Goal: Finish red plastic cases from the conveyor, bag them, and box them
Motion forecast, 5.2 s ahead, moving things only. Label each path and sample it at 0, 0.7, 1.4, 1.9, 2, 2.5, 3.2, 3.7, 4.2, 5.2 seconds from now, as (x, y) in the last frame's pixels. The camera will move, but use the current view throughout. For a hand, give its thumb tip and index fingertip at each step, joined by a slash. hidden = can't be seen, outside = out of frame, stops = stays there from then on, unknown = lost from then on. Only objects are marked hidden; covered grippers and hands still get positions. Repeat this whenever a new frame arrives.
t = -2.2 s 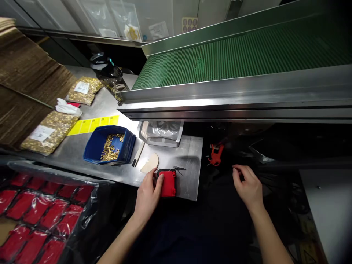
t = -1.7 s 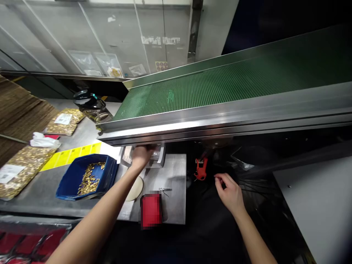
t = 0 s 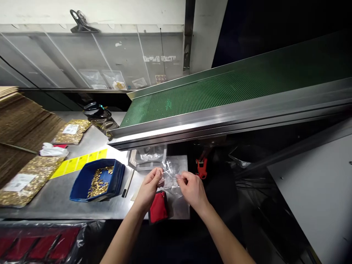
red plastic case with black trim: (158, 208) (158, 208) (158, 208) (158, 208) (160, 207) (187, 210) (201, 220) (201, 210) (195, 212) (178, 212)
small clear plastic bag: (169, 178) (184, 189) (198, 231) outside outside (169, 238) (191, 203) (198, 207) (196, 212) (181, 211)
left hand: (164, 171)/(164, 178) (179, 187)/(176, 193) (189, 236)/(190, 234) outside outside (161, 228)/(154, 254) (190, 221)/(193, 218) (197, 222)/(199, 225) (203, 233)/(210, 234) (176, 214)/(178, 216)
right hand: (177, 176)/(185, 186) (195, 186)/(203, 200) (199, 223)/(201, 223) (160, 221)/(162, 227) (159, 218)/(158, 223) (190, 235)/(188, 233) (205, 239)/(202, 240) (205, 223)/(201, 225) (199, 228)/(197, 236) (188, 212)/(186, 212)

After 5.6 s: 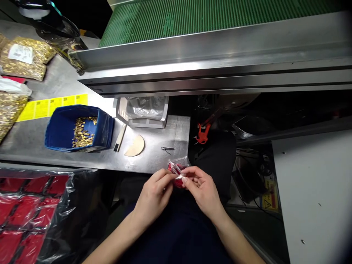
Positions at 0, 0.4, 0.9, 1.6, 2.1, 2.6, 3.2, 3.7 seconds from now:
red plastic case with black trim: (177, 176) (174, 175) (180, 192) (168, 216) (176, 211) (178, 209) (189, 204) (170, 190)
small clear plastic bag: (178, 172) (175, 169) (179, 198) (168, 219) (175, 210) (175, 214) (191, 210) (169, 190)
left hand: (172, 181)/(180, 180) (176, 182)/(177, 181) (179, 194)/(182, 168) (177, 193)/(187, 196) (171, 234)/(174, 191) (177, 190)/(185, 193) (174, 216)/(197, 220) (159, 173)/(174, 175)
right hand: (183, 178)/(181, 172) (179, 185)/(169, 176) (184, 175)/(184, 176) (183, 203)/(185, 209) (187, 205)/(194, 219) (190, 197)/(191, 209) (189, 176)/(191, 190) (183, 198)/(183, 207)

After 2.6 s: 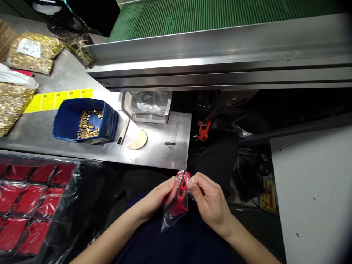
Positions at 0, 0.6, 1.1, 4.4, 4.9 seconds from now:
red plastic case with black trim: (179, 195) (189, 192) (171, 179) outside outside
small clear plastic bag: (177, 199) (191, 197) (170, 179) outside outside
left hand: (178, 179)/(185, 183) (175, 203)/(196, 205) (161, 163)/(175, 166) outside outside
right hand: (190, 184)/(191, 195) (190, 166)/(191, 179) (184, 187)/(184, 195) unknown

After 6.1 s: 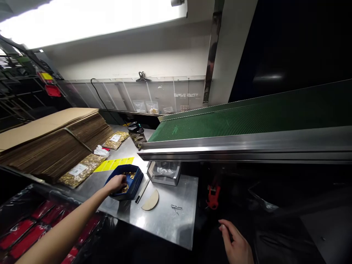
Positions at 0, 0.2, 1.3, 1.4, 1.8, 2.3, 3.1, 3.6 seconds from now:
small brass inserts: hidden hidden hidden hidden hidden hidden (203, 234) (200, 227)
right hand: (222, 227)/(219, 222) (223, 226)/(220, 223) (216, 223)/(215, 219) (216, 223)/(214, 219) (215, 223)/(214, 219) (211, 219)/(209, 217) (208, 239)/(204, 233) (205, 232)/(203, 229)

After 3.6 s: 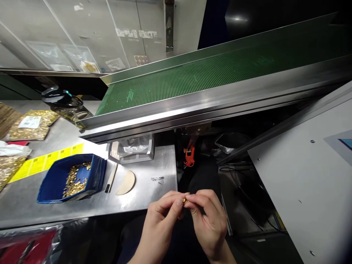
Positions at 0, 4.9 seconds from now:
left hand: (185, 200)/(192, 204) outside

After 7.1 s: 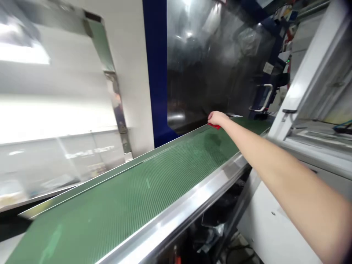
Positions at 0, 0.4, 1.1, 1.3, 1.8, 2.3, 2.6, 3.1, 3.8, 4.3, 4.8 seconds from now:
red plastic case with black trim: (214, 125) outside hidden hidden hidden hidden hidden hidden hidden hidden hidden
right hand: (205, 111)/(205, 113) outside unknown

